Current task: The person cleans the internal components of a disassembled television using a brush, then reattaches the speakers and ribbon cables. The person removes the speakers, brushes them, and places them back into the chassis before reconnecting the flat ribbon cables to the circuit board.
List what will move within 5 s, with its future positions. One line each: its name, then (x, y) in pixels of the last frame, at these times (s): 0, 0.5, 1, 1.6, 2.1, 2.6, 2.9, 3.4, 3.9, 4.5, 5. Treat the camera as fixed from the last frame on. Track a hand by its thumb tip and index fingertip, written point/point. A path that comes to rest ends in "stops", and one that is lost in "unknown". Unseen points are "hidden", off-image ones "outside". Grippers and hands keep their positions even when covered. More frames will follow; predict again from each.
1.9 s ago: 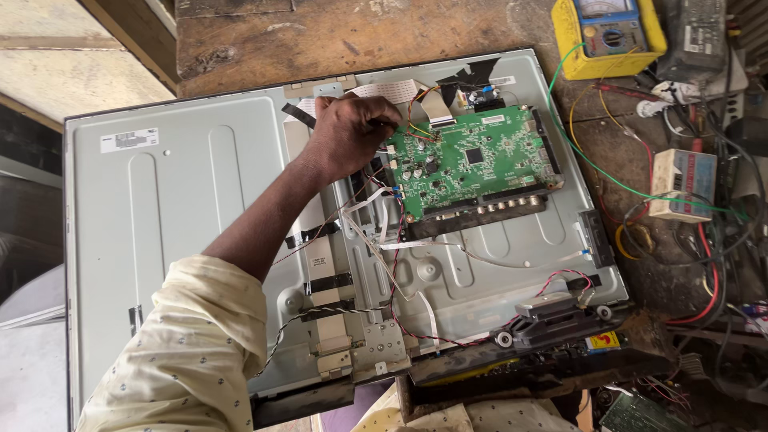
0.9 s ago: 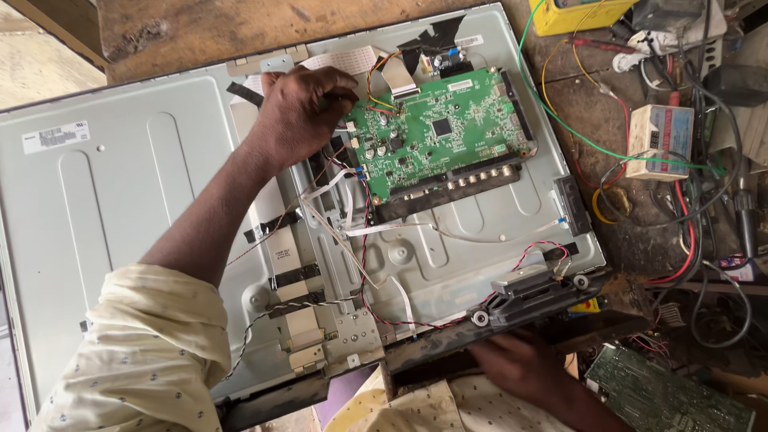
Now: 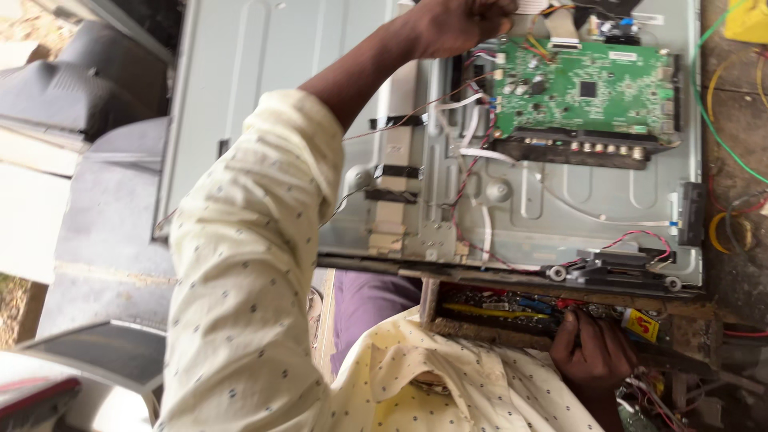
black oval TV speaker: (617, 271) (617, 271) (617, 271) (617, 271) (617, 271) (617, 271) (617, 271) (617, 271) (617, 271) (617, 271) (617, 287)
wooden tool drawer: (558, 319) (555, 339) (554, 358) (561, 353) (569, 341) (536, 335) (539, 338) (562, 335) stops
red screwdriver: (558, 304) (515, 299) stops
left hand: (511, 22)/(506, 30) (357, 123)/(318, 85) (335, 304)/(307, 279) (358, 282)/(318, 255) (359, 270)/(314, 247) (344, 293)/(296, 265) (340, 286)/(293, 260) (351, 304)/(304, 263) (558, 284)/(568, 254) (548, 281)/(558, 256) (532, 279)/(543, 255)
right hand: (575, 311)/(576, 307) (580, 304)/(581, 304) (570, 314)/(571, 312) (571, 315)/(575, 311) (578, 318)/(581, 316) (574, 325)/(579, 323) (572, 326)/(579, 322) (688, 356)/(720, 357) (683, 286)/(675, 266) (667, 291)/(656, 278) (678, 294)/(665, 277)

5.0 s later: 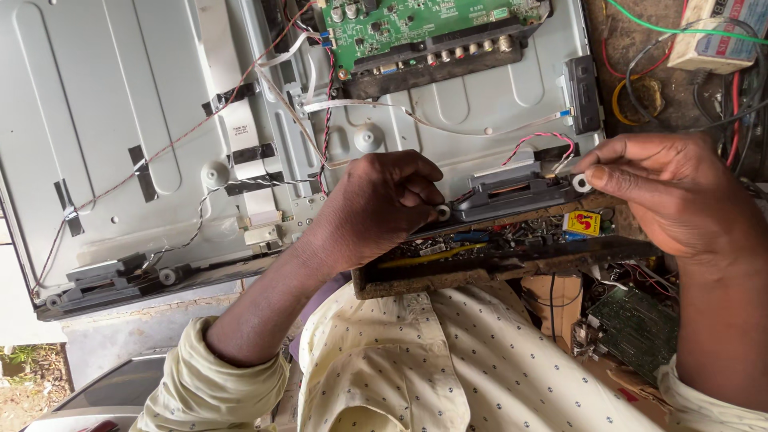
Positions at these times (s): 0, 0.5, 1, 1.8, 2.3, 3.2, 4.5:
black oval TV speaker: (512, 194) (524, 181) (492, 184) (449, 150) (444, 190) (436, 228) (442, 228)
paintbrush with yellow-orange handle: hidden hidden hidden hidden hidden (493, 301) (526, 254)
wooden tool drawer: (504, 250) (504, 250) (504, 250) (504, 250) (504, 251) (503, 265) (494, 283)
left hand: (429, 214)/(437, 185) (432, 198)/(442, 179) (400, 155)/(400, 133) (480, 238)/(397, 64) (471, 234)/(402, 115) (461, 216)/(431, 168) (477, 268)/(412, 94)
right hand: (588, 178)/(574, 164) (612, 162)/(595, 154) (562, 205)/(573, 180) (503, 236)/(511, 222) (473, 295)/(493, 267) (480, 330)/(490, 306) (539, 230)/(558, 225)

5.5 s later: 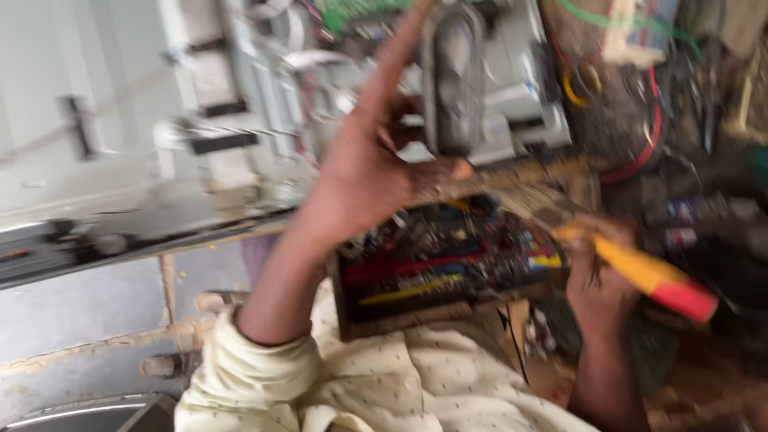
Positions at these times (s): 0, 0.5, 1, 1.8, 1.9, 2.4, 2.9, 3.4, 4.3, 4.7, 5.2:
black oval TV speaker: (455, 82) (466, 98) (461, 85) (467, 87) (466, 85) (475, 93) (489, 117) (495, 141) (486, 147) (494, 144) (492, 140)
paintbrush with yellow-orange handle: (600, 246) (691, 210) (664, 263) (614, 226) (603, 220) (424, 287) (561, 291) (645, 317) (639, 317) (734, 233) (721, 245)
left hand: (464, 182)/(417, 23) (475, 185)/outside (469, 176)/(443, 12) (476, 172)/(455, 8) (476, 172)/(452, 10) (469, 171)/(444, 42) (473, 201)/(467, 65) (479, 218)/(504, 69) (467, 225)/(494, 79) (470, 223)/(502, 74) (477, 216)/(499, 67)
right hand: (574, 235)/(578, 221) (704, 234)/(713, 212) (653, 254)/(656, 240) (597, 233)/(617, 229) (585, 226)/(602, 223) (434, 293)/(439, 286) (571, 290)/(590, 278) (644, 277)/(688, 274) (639, 251)/(685, 250) (663, 242)/(674, 243) (700, 222)/(732, 206)

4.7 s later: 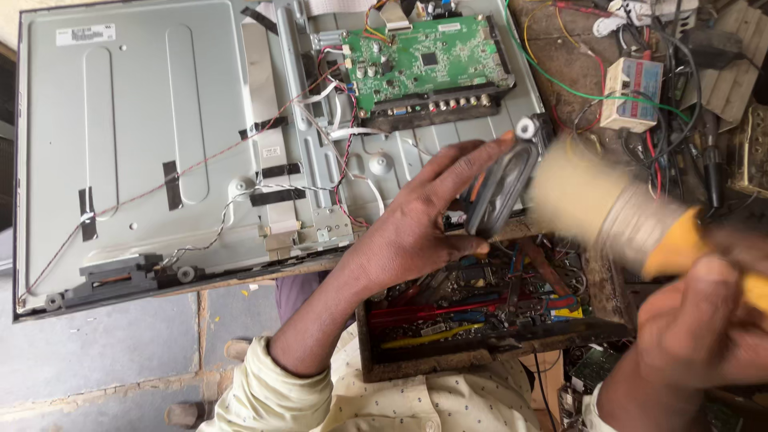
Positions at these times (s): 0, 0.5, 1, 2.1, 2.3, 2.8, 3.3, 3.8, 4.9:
black oval TV speaker: (503, 190) (501, 186) (487, 173) (477, 160) (474, 163) (465, 154) (472, 156) (466, 157) (466, 168)
paintbrush with yellow-orange handle: (672, 244) (663, 250) (638, 244) (644, 202) (611, 251) (623, 207) (656, 197) (651, 228) (682, 132)
left hand: (485, 256)/(506, 138) (491, 250)/(503, 133) (488, 239)/(479, 118) (486, 232)/(462, 107) (478, 233)/(450, 116) (479, 222)/(435, 98) (480, 224)/(444, 100) (478, 221)/(435, 98) (475, 234)/(442, 110)
right hand: (657, 281)/(668, 282) (683, 260)/(707, 246) (631, 239)/(644, 227) (630, 250)/(647, 236) (660, 254)/(664, 253) (640, 234)/(658, 222) (667, 197)/(669, 178) (629, 195)/(639, 185) (703, 158)/(698, 141)

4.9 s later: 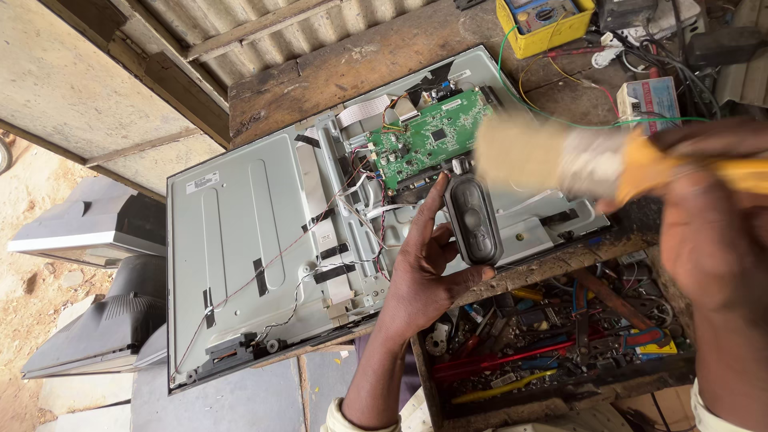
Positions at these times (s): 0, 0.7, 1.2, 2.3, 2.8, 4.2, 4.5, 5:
black oval TV speaker: (473, 220) (442, 209) (439, 210) (520, 233) (514, 219) (529, 249) stops
paintbrush with yellow-orange handle: (636, 166) (679, 275) (529, 357) stops
left hand: (493, 276)/(443, 176) (466, 257)/(401, 171) (470, 251)/(381, 170) (475, 243)/(476, 230) (459, 230)/(462, 222) (468, 261)/(475, 249) (467, 257)/(471, 245) (471, 262)/(476, 249)
right hand: (682, 180)/(676, 164) (711, 282)/(697, 273) (532, 358)/(521, 323) (588, 221)/(570, 209) (571, 199)/(564, 207) (591, 236)/(583, 229) (591, 236)/(583, 232) (591, 239)/(575, 232)

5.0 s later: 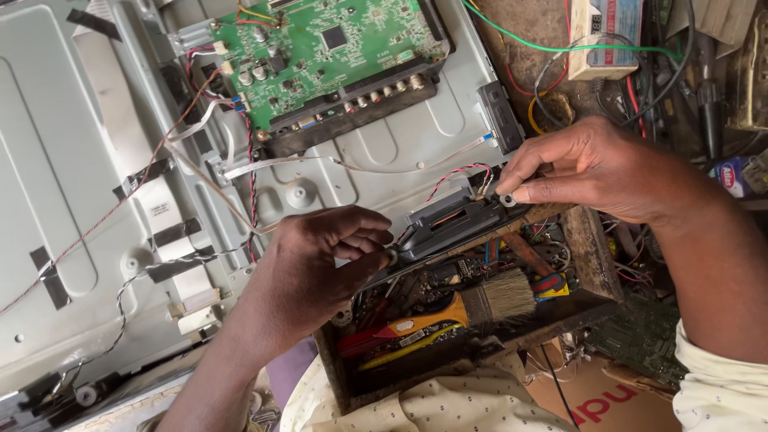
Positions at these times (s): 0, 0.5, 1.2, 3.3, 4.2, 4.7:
black oval TV speaker: (30, 406) (30, 406) (30, 406) (30, 406) (74, 413) outside
left hand: (384, 259)/(390, 236) (382, 257)/(387, 231) (376, 259)/(383, 251) outside (23, 427)/(43, 430) outside

